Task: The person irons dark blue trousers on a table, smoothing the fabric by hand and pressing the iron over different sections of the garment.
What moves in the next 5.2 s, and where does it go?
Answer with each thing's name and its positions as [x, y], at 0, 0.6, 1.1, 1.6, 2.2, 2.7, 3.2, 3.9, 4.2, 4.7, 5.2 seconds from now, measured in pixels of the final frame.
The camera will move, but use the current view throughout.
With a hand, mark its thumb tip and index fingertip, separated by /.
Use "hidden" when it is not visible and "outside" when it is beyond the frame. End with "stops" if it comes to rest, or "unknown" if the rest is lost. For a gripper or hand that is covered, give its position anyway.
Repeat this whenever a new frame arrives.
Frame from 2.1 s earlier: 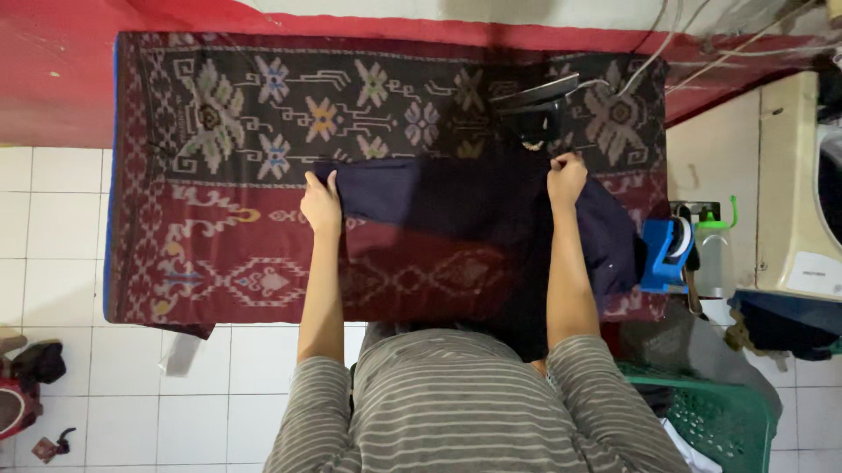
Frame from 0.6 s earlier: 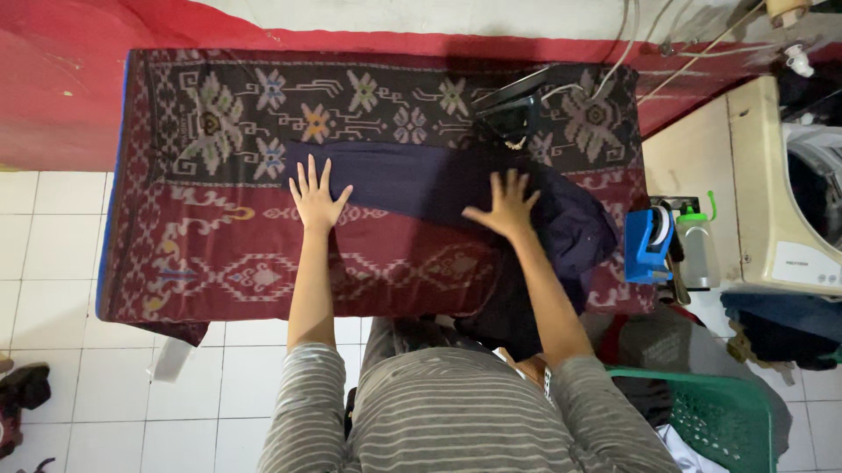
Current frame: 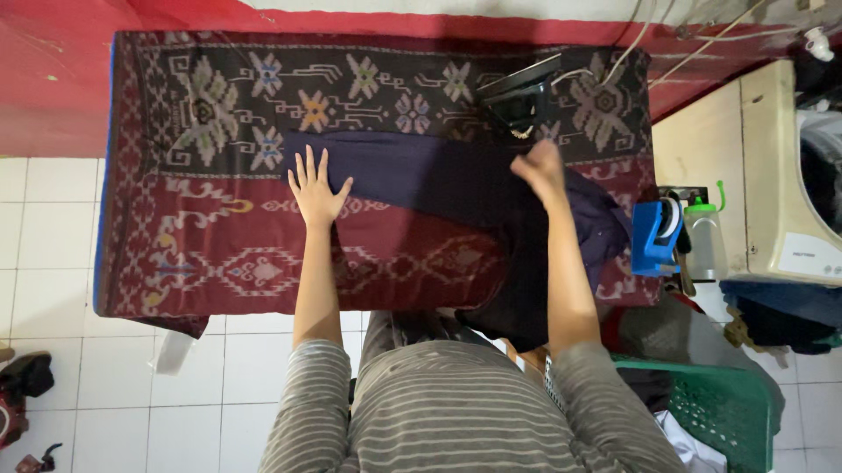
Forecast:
dark blue garment: [507, 210] [507, 210] [507, 210] [507, 210] [507, 210] [507, 210] [507, 210] [507, 210] [507, 210] [492, 214] [456, 186]
black corded clothes iron: [518, 95] [471, 127] [504, 162] [509, 168] [511, 176] [483, 202] [495, 195] [454, 155] [453, 153] [519, 171] [388, 152]
left hand: [348, 177]/[321, 150] [314, 170]/[280, 160] [324, 168]/[309, 158] [333, 170]/[322, 154] [327, 169]/[320, 154] [325, 168]/[321, 152] [325, 169]/[321, 153] [323, 169]/[316, 153] [328, 164]/[318, 151] [331, 166]/[299, 149] [309, 153]/[302, 150]
right hand: [513, 163]/[534, 163] [452, 135]/[477, 126] [485, 153]/[499, 147] [495, 159]/[509, 157] [498, 166]/[512, 164] [466, 213]/[483, 208] [481, 207]/[497, 203] [442, 135]/[458, 143] [442, 128]/[458, 137] [515, 148]/[529, 158] [374, 130]/[391, 139]

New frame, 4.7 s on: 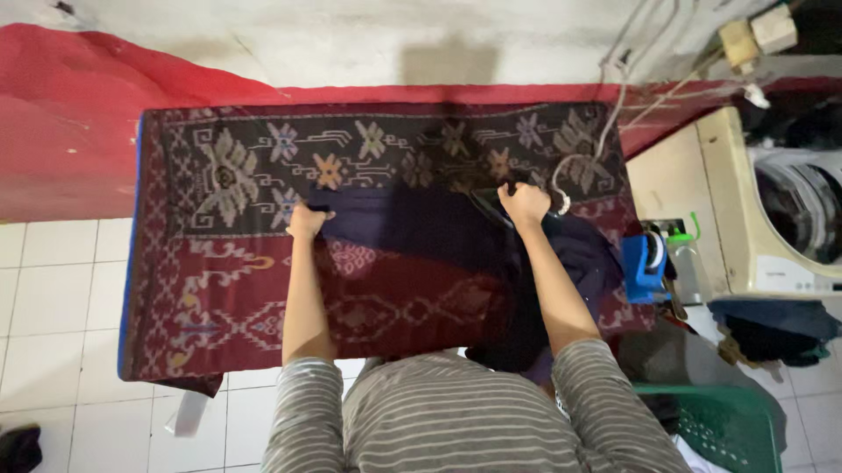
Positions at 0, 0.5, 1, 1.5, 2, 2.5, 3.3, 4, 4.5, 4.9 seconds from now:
dark blue garment: [503, 244] [468, 222] [477, 218] [483, 224] [491, 236] [485, 231] [477, 232] [490, 238] [491, 243] [490, 236]
black corded clothes iron: [510, 204] [391, 195] [386, 185] [420, 181] [508, 207] [437, 205] [375, 197] [426, 204] [505, 222] [430, 218]
left hand: [336, 212]/[305, 198] [316, 201]/[307, 199] [312, 193]/[300, 194] [310, 188]/[302, 190] [311, 190]/[310, 190] [309, 189]/[303, 192] [312, 195]/[307, 197] stops
right hand: [504, 184]/[518, 192] [377, 176]/[392, 183] [366, 171]/[383, 173] [399, 170]/[420, 170] [498, 188]/[514, 189] [417, 192]/[437, 194] [355, 181]/[376, 183] [410, 189]/[430, 192] [490, 208]/[508, 211] [411, 205]/[431, 209]

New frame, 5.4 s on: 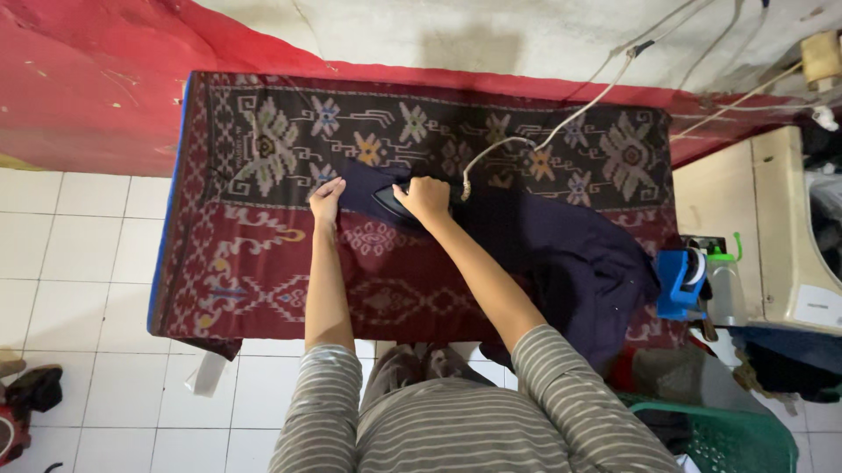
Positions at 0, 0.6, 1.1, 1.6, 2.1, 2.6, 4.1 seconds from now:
dark blue garment: [524, 239] [532, 250] [528, 240] [527, 240] [527, 240] [527, 240] [545, 243]
black corded clothes iron: [413, 201] [526, 232] [435, 220] [457, 225] [473, 238] [372, 186] [529, 113]
left hand: [346, 176]/[342, 172] [356, 192]/[340, 186] [348, 195]/[337, 188] [349, 196]/[339, 187] [351, 199]/[341, 188] [333, 223]/[325, 215] [381, 177]/[380, 167]
right hand: [396, 187]/[418, 193] [506, 215]/[530, 220] [417, 218]/[433, 207] [439, 225]/[456, 216] [456, 235]/[475, 225] [365, 185]/[385, 169] [506, 142]/[521, 133]

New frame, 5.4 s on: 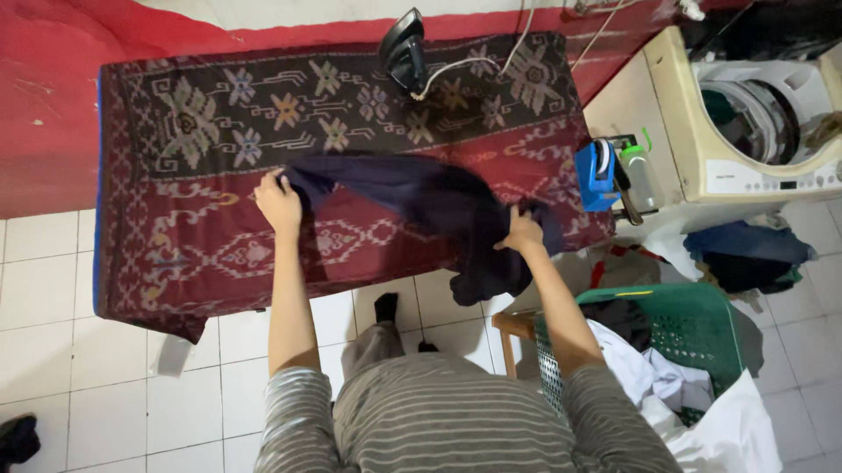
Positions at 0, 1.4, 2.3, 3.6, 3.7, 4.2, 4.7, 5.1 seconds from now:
dark blue garment: [454, 204] [482, 150] [470, 160] [468, 164] [466, 161] [458, 153] [453, 147] [454, 134]
black corded clothes iron: [404, 53] [404, 53] [404, 53] [404, 53] [404, 53] [409, 53] [391, 93] [416, 150]
left hand: [286, 178]/[282, 172] [273, 171]/[270, 162] [286, 175]/[265, 175] [287, 173]/[283, 184] [280, 165]/[277, 174] [277, 155]/[272, 153] [270, 140]/[266, 134] [284, 131]/[272, 131]
right hand: [496, 248]/[517, 203] [503, 188]/[512, 162] [495, 214]/[487, 201] [452, 148]/[447, 147] [450, 141]/[447, 140] [421, 82]/[425, 75] [409, 107]/[420, 116] [420, 154]/[435, 162]

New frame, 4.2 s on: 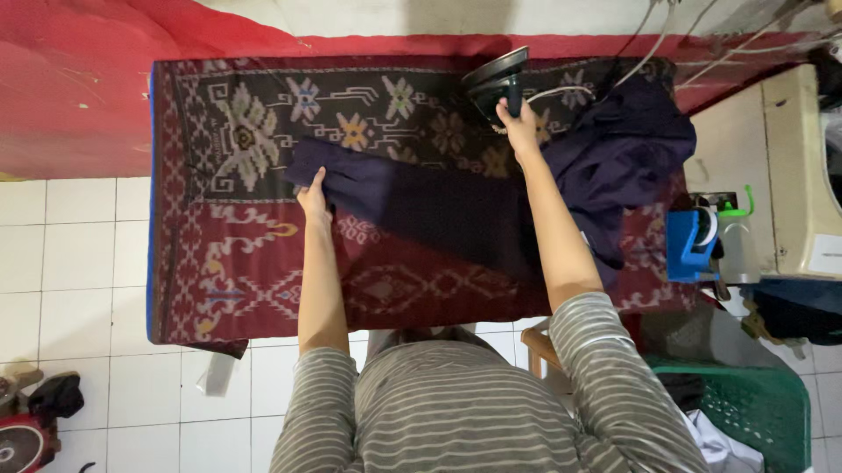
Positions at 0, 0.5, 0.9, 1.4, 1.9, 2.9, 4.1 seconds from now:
dark blue garment: [529, 197] [527, 193] [528, 177] stops
black corded clothes iron: [499, 88] [476, 150] [486, 203] [499, 228] [504, 201] [510, 235] [509, 210]
left hand: [321, 164]/[315, 159] [316, 148]/[310, 138] [332, 140]/[317, 135] [353, 180]/[346, 173] [353, 185]/[346, 178] [351, 187]/[346, 177] [345, 192]/[337, 183]
right hand: [495, 99]/[502, 90] [480, 135]/[490, 144] [481, 181]/[496, 191] [492, 206]/[509, 212] [496, 173]/[513, 181] [500, 209]/[516, 215] [496, 185]/[515, 182]

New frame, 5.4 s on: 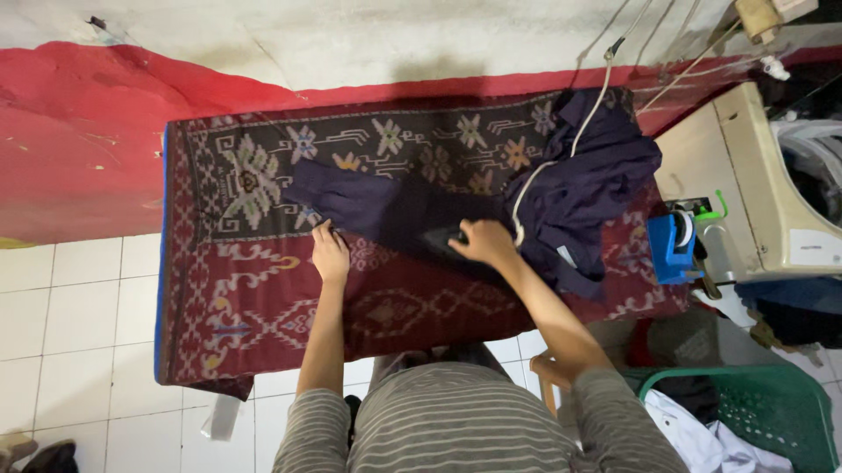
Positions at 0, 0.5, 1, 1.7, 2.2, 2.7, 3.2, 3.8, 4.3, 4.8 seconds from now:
black corded clothes iron: [467, 244] [451, 233] [460, 202] [458, 214] [444, 252] [444, 244] [454, 201] [438, 222] [440, 244] [443, 200]
left hand: [335, 230]/[326, 218] [334, 229]/[324, 215] [334, 233]/[327, 219] [333, 234]/[327, 220] [329, 227]/[317, 218] [329, 227]/[319, 214] [332, 228]/[320, 214] [329, 225]/[317, 210] stops
right hand: [451, 244]/[466, 233] [434, 234]/[449, 225] [442, 190]/[462, 185] [440, 203]/[459, 197] [427, 254]/[445, 243] [427, 249]/[443, 240] [437, 195]/[455, 188] [421, 225]/[436, 213] [426, 251]/[439, 239] [424, 187]/[445, 183]

